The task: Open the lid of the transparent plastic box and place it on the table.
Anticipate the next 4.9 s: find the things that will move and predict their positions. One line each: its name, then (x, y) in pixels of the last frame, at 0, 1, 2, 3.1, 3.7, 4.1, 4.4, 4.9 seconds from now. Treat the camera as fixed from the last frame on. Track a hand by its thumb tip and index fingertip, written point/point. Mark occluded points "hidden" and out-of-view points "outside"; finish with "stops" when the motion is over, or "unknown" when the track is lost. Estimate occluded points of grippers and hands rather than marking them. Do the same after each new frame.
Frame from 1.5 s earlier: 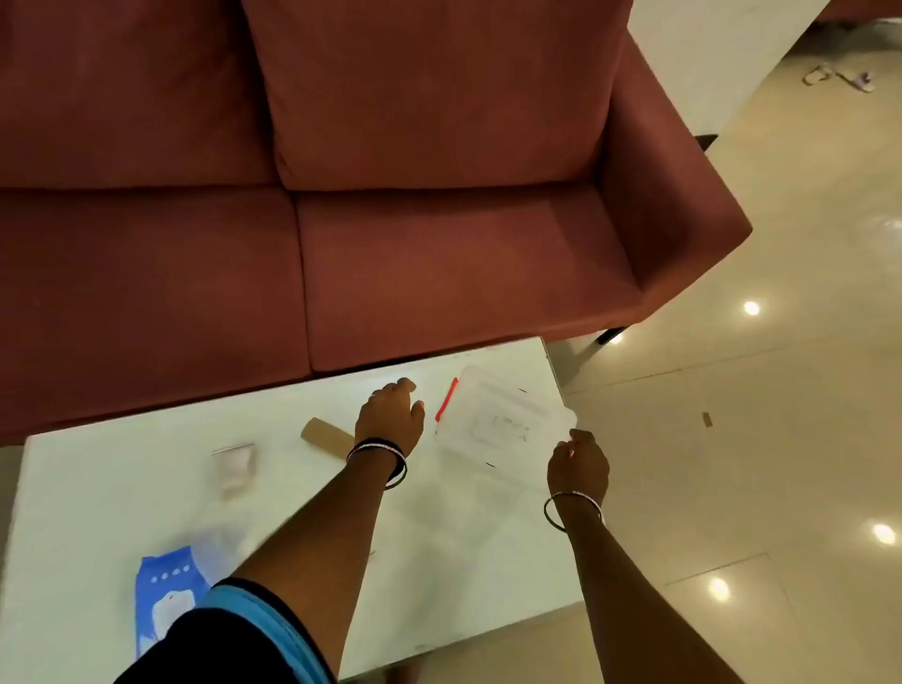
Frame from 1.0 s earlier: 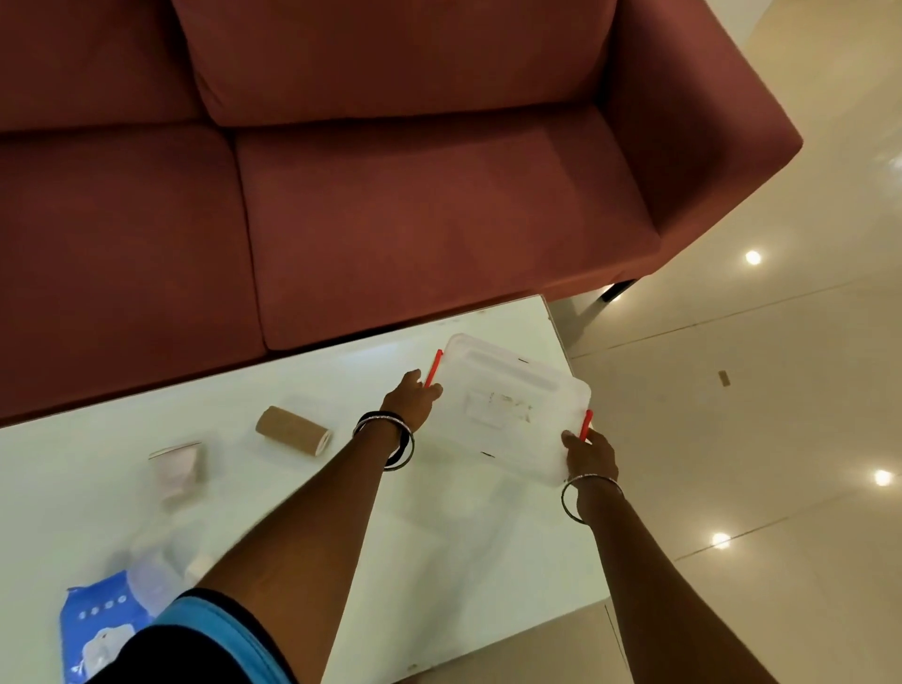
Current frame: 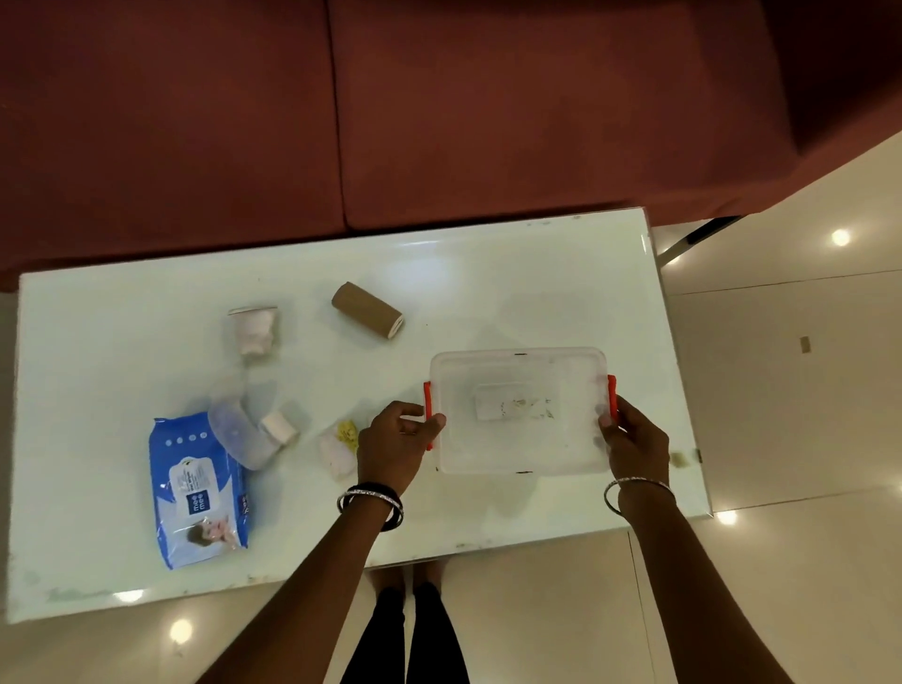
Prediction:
transparent plastic lid: (520, 410) (516, 409) (513, 411) (512, 410) (518, 410) (562, 389) (699, 366) (604, 284)
left hand: (443, 415)/(428, 417) (411, 413)/(414, 416) (413, 415)/(420, 417) (419, 411)/(422, 413) (424, 420)/(430, 421) (422, 425)/(429, 417) (417, 425)/(429, 416) (413, 424)/(419, 420)
right hand: (596, 419)/(602, 395) (477, 441)/(527, 389) (608, 380)/(587, 403) (414, 435)/(418, 384) (419, 446)/(426, 393) (538, 418)/(513, 374) (773, 363)/(791, 317) (673, 315)/(669, 305)

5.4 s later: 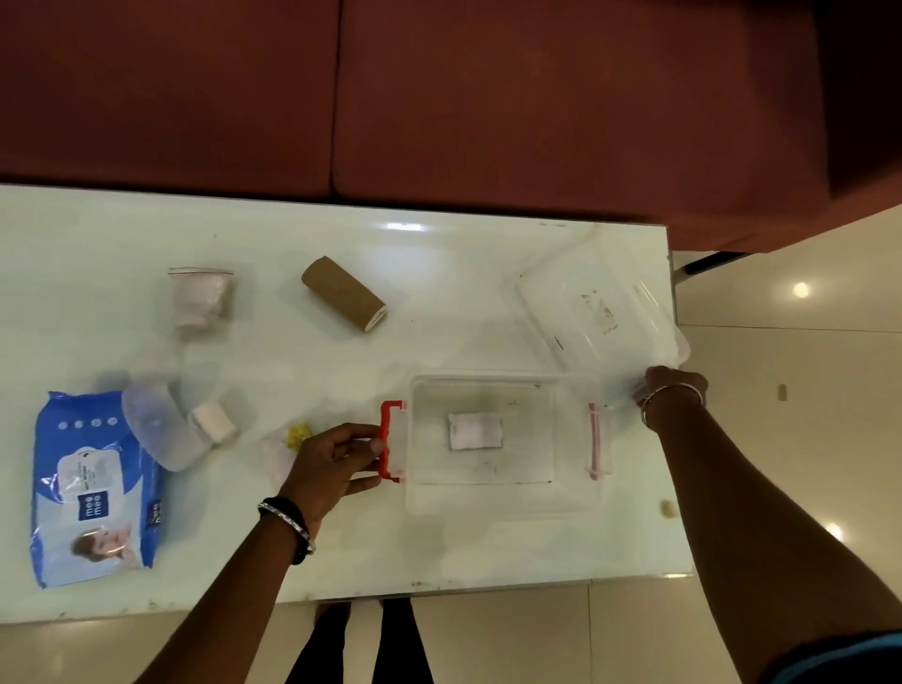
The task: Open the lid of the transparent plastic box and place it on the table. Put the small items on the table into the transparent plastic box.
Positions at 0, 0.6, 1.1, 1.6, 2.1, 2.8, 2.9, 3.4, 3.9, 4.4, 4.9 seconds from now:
small zip bag of cotton: hidden (354, 443) (354, 443) (343, 446) (464, 431) (440, 415) stops
white roll with yellow label: (286, 448) (286, 448) (297, 455) (285, 462) (284, 459) (391, 479) (410, 489) (511, 421) (475, 412) (486, 406) (486, 406)
left hand: (379, 444)/(383, 434) (243, 458)/(248, 448) (322, 485)/(285, 414) (304, 488)/(273, 432) (305, 495)/(279, 425) (400, 486)/(400, 439) (420, 501)/(420, 437) (424, 458)/(385, 419) (364, 451)/(354, 436) (150, 454)/(140, 450) (122, 453)/(120, 448)
right hand: (649, 373)/(654, 378) (438, 381)/(416, 363) (338, 471)/(335, 390) (323, 460)/(328, 430) (444, 439)/(487, 406) (394, 484)/(399, 464) (403, 489)/(407, 466) (498, 403)/(517, 410) (468, 397)/(489, 403) (406, 418)/(398, 401) (202, 429)/(226, 407)

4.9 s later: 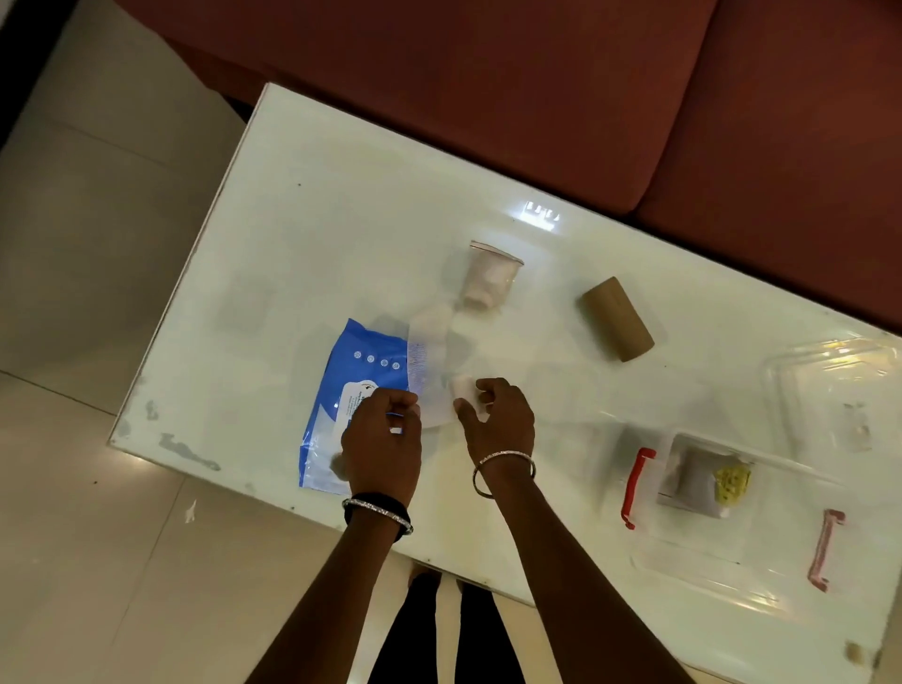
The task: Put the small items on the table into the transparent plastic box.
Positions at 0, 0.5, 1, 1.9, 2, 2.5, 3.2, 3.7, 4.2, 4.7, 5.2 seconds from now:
white gauze bandage roll: (467, 394) (484, 414) (506, 455) (509, 495) (508, 493) (528, 496) outside hidden hidden hidden hidden
left hand: (411, 404)/(411, 398) (438, 398)/(436, 375) (497, 450)/(497, 442) (517, 502)/(504, 479) (518, 505)/(503, 470) (522, 533)/(514, 485) outside unknown
right hand: (458, 400)/(477, 386) (472, 423)/(488, 414) (496, 485)/(515, 440) (513, 488)/(517, 451) (516, 499)/(514, 462) (514, 531)/(549, 496) outside/(663, 650) unknown

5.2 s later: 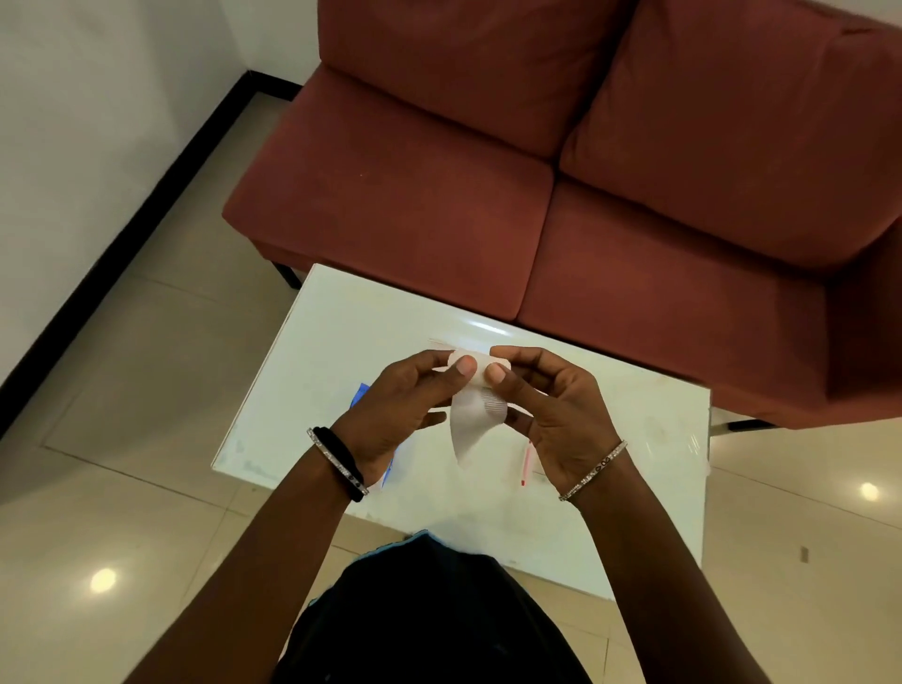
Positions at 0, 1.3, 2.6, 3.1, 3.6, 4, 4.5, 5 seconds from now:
white gauze bandage roll: (479, 368) (490, 395) (528, 429) (526, 447) (607, 469) (653, 506) (612, 480) (596, 464)
left hand: (469, 365)/(481, 362) (478, 400)/(482, 372) (518, 417)/(514, 404) (509, 456)/(522, 420) (591, 482)/(596, 451) (625, 503)/(623, 486) (559, 476)/(559, 465) (531, 469)/(535, 448)
right hand: (495, 373)/(493, 357) (511, 405)/(505, 375) (531, 447)/(539, 405) (538, 449)/(534, 423) (629, 461)/(616, 448) (654, 527)/(657, 511) (600, 477)/(604, 485) (592, 465)/(596, 464)

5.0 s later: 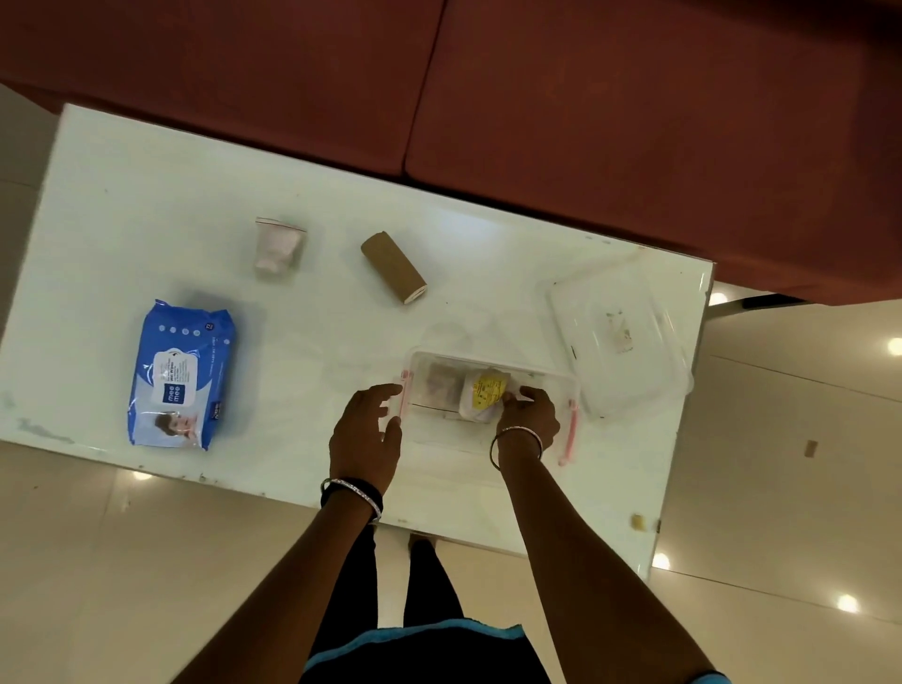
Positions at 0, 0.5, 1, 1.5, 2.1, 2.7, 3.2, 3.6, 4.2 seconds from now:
brown bandage roll: (393, 267) (393, 267) (385, 256) (390, 257) (470, 421) (440, 432) stops
small zip bag of cotton: (278, 245) (278, 245) (278, 245) (280, 249) (313, 364) (356, 418) (442, 462) (529, 440) (513, 432)
left hand: (391, 421)/(398, 388) (329, 361)/(339, 348) (258, 251)/(235, 249) (296, 256)/(274, 253) (315, 369)/(314, 364) (357, 423)/(357, 417) (445, 476)/(435, 449) (445, 470)/(445, 440) (405, 458)/(405, 421)
right hand: (510, 395)/(519, 391) (505, 377)/(501, 362) (383, 266)/(404, 250) (377, 273)/(402, 258) (471, 442)/(494, 432) (455, 433)/(486, 432) (451, 468)/(460, 452) (514, 440)/(540, 431) (518, 443)/(528, 412)

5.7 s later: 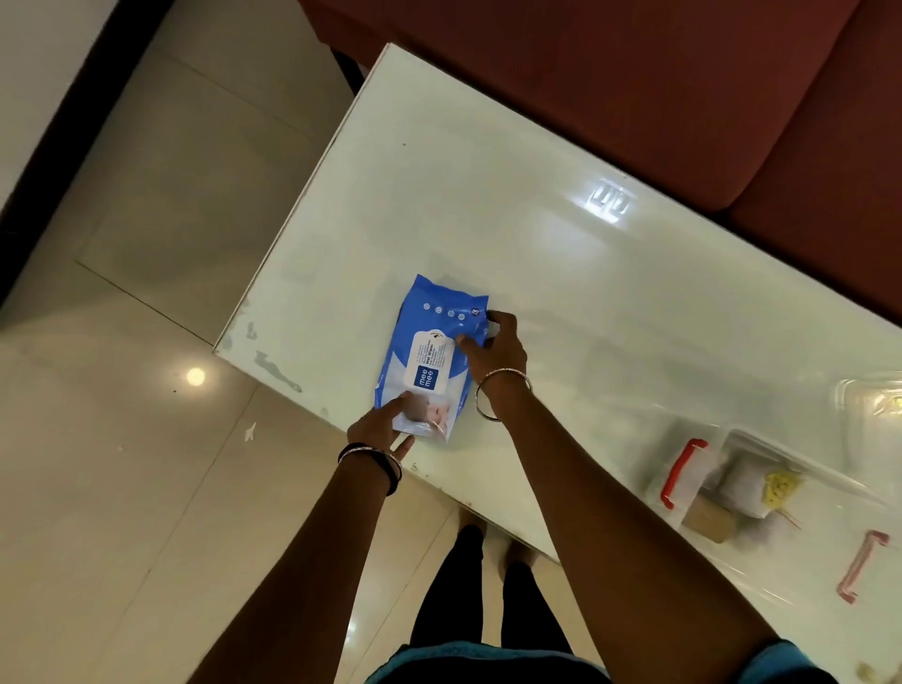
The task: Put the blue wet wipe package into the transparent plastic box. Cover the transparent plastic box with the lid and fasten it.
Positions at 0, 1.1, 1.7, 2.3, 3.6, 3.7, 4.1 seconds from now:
transparent plastic lid: (874, 430) (874, 430) (874, 430) (874, 430) (874, 430) (874, 430) (872, 452)
blue wet wipe package: (430, 358) (769, 563) (814, 538) (764, 515) (750, 505) stops
left hand: (412, 396)/(404, 403) (733, 558)/(721, 536) (793, 507)/(756, 477) (800, 567)/(817, 495) outside/(898, 379) outside/(900, 366) outside/(895, 353)
right hand: (458, 335)/(485, 318) outside/(835, 587) (888, 567)/(872, 583) (845, 559)/(833, 548) outside outside outside

